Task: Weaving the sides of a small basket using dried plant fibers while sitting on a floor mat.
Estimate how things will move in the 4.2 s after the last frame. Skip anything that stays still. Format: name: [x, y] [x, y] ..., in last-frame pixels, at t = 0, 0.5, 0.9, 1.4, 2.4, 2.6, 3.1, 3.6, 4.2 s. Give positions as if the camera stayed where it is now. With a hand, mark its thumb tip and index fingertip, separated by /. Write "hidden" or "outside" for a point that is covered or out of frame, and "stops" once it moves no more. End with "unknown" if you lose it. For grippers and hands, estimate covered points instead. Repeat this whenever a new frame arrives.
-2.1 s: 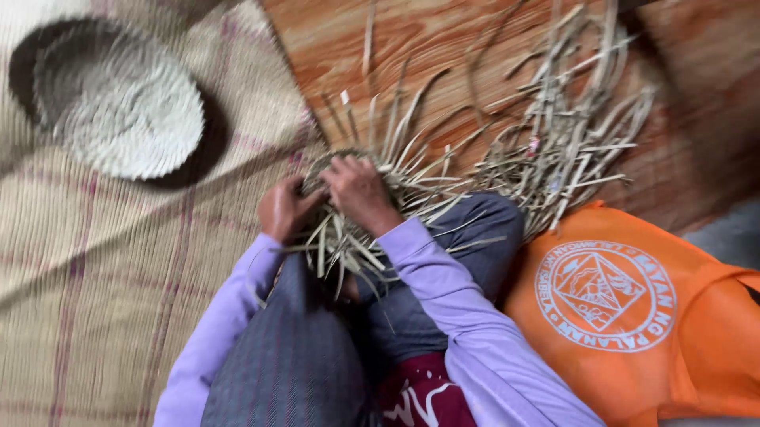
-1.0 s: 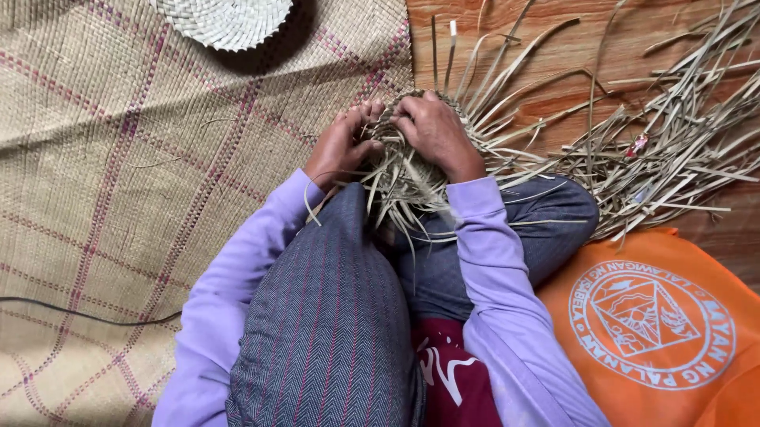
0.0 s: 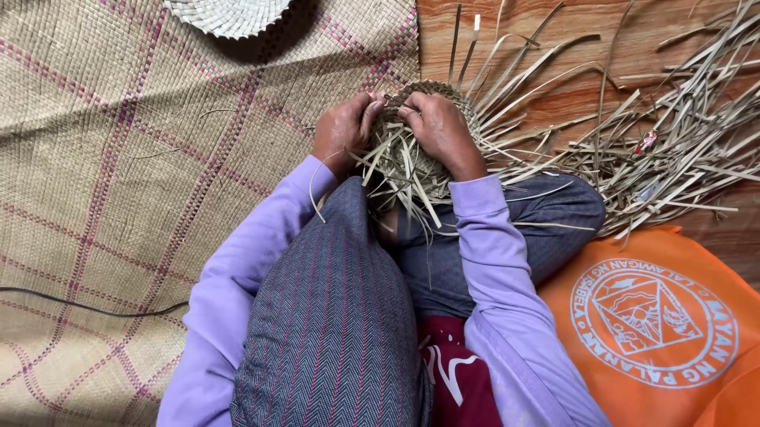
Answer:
left hand: [379, 103]/[373, 113] [381, 103]/[375, 112] [400, 142]/[380, 112] [383, 134]/[379, 116] [386, 131]/[379, 119] [387, 126]/[379, 118] [383, 129]/[380, 118] [390, 144]/[382, 119] [386, 135]/[379, 125]
right hand: [404, 113]/[406, 115] [409, 114]/[414, 116] [396, 129]/[410, 123] [398, 124]/[402, 123] [403, 139]/[404, 123] [409, 108]/[410, 121] [396, 143]/[398, 128] [390, 137]/[396, 139] [387, 149]/[398, 148]

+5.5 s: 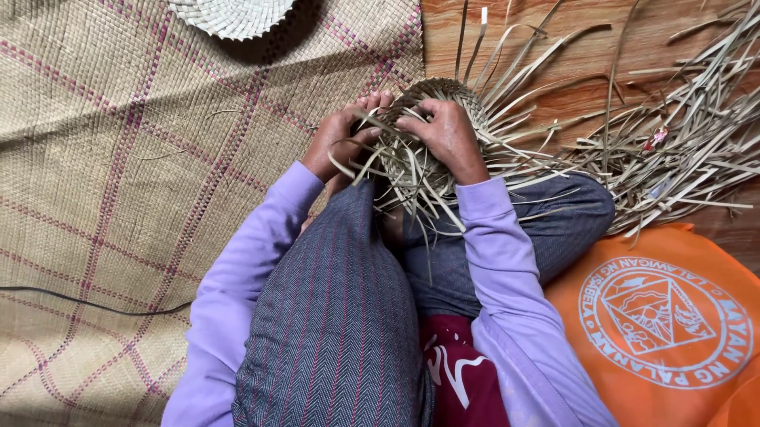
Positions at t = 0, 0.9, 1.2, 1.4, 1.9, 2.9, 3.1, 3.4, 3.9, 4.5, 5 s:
small unfinished woven basket: [432, 134] [432, 134] [431, 134] [428, 137] [433, 139] [445, 144] [445, 147] [449, 150] [442, 142] [437, 140] [432, 139]
left hand: [382, 135]/[380, 126] [389, 133]/[382, 122] [397, 138]/[382, 97] [391, 139]/[377, 96] [395, 130]/[387, 114] [423, 180]/[417, 149] [429, 153]/[404, 143] [431, 160]/[422, 135] [406, 190]/[424, 172] [390, 116]/[384, 108] [388, 122]/[383, 117]
right hand: [399, 125]/[410, 123] [395, 131]/[407, 126] [404, 137]/[415, 126] [416, 121]/[424, 112] [429, 137]/[417, 137] [450, 140]/[451, 138] [478, 98]/[484, 98] [448, 90]/[451, 90] [423, 122]/[429, 121] [407, 133]/[415, 130] [412, 122]/[417, 123]

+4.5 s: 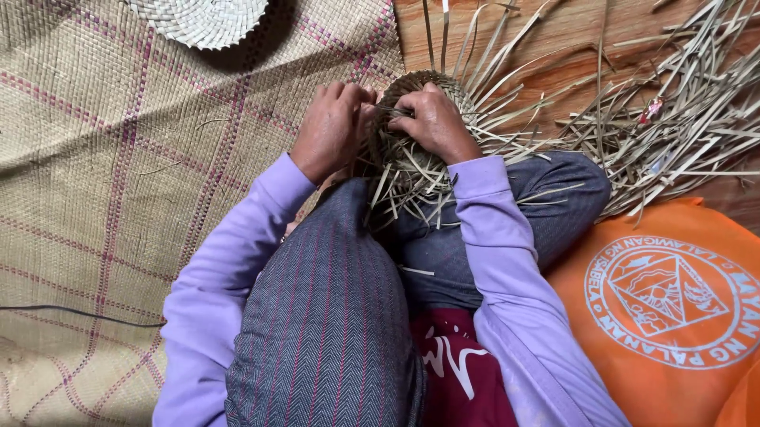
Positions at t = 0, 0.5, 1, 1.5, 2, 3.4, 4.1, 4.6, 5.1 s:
left hand: [372, 107]/[365, 101] [372, 114]/[367, 111] [365, 104]/[361, 113] [365, 106]/[363, 116] [386, 123]/[382, 133] [367, 108]/[369, 102] [366, 111]/[370, 110] [367, 113]/[371, 107] [369, 115]/[373, 113]
right hand: [393, 124]/[400, 120] [397, 113]/[402, 114] [398, 106]/[402, 108] [402, 116]/[408, 114] [522, 87]/[541, 23] [416, 105]/[413, 103] [405, 95]/[405, 103] [408, 103]/[406, 103] [402, 104]/[401, 105]

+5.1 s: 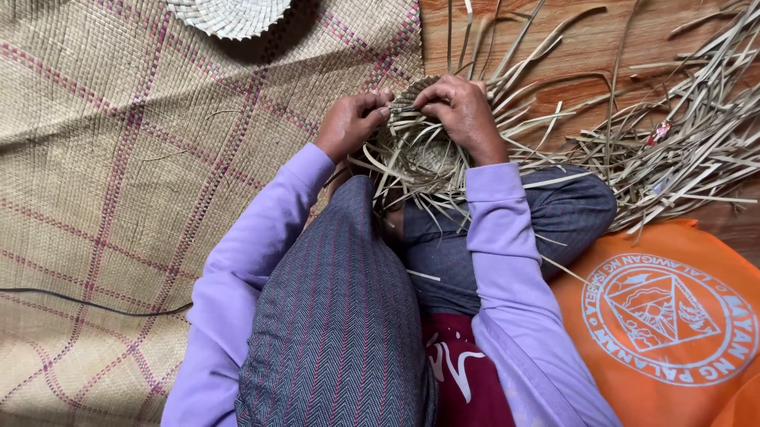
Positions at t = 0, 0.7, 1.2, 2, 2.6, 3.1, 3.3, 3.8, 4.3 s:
left hand: [385, 115]/[389, 113] [385, 114]/[385, 111] [385, 114]/[384, 105] [383, 115]/[388, 108] [371, 121]/[376, 122] [343, 89]/[350, 78] [374, 117]/[377, 111] [383, 94]/[383, 86] [369, 125]/[361, 125]
right hand: [420, 107]/[419, 107] [430, 102]/[416, 107] [433, 114]/[415, 108] [416, 111]/[413, 107] [407, 118]/[406, 108] [412, 116]/[405, 108] [412, 116]/[405, 108] [405, 115]/[402, 103] [401, 116]/[401, 106]

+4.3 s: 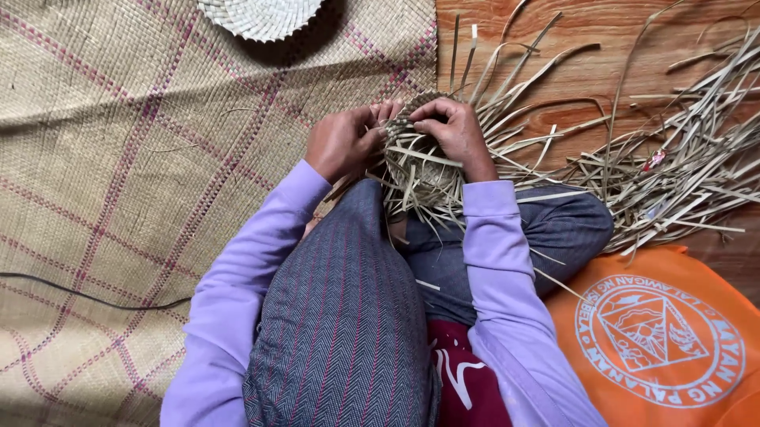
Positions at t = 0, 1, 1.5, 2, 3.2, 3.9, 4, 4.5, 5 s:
left hand: [380, 136]/[372, 135] [383, 126]/[383, 120] [381, 120]/[379, 120] [390, 122]/[390, 106] [388, 127]/[386, 130] [385, 125]/[383, 127] [387, 127]/[386, 128] [394, 124]/[391, 117] [409, 129]/[398, 113]
right hand: [412, 130]/[413, 120] [415, 128]/[415, 120] [416, 127]/[414, 120] [414, 129]/[413, 123] [413, 126]/[413, 125] [452, 125]/[449, 125] [457, 125]/[453, 125] [444, 107]/[450, 104] [431, 115]/[435, 111]

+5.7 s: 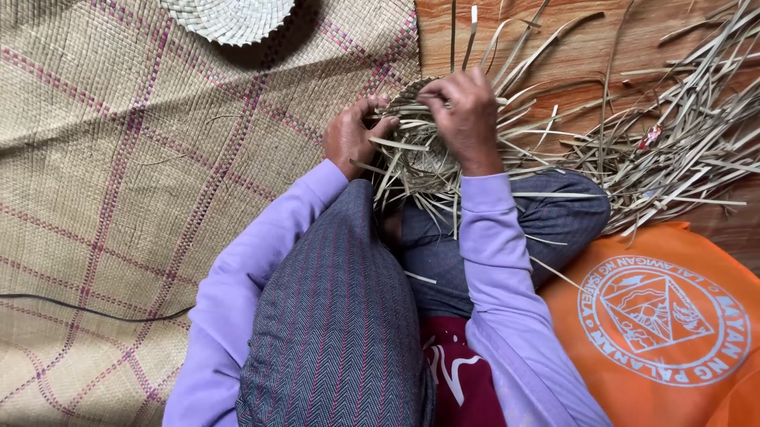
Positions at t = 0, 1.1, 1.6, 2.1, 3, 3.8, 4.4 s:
left hand: [393, 121]/[383, 108] [393, 110]/[382, 106] [390, 111]/[384, 108] [392, 112]/[384, 109] [396, 137]/[380, 101] [381, 121]/[383, 117] [384, 126]/[388, 118]
right hand: [421, 92]/[431, 96] [417, 108]/[427, 110] [430, 113]/[436, 111] [432, 112]/[438, 111] [422, 99]/[420, 94] [414, 105]/[415, 108] [409, 113]/[409, 112]

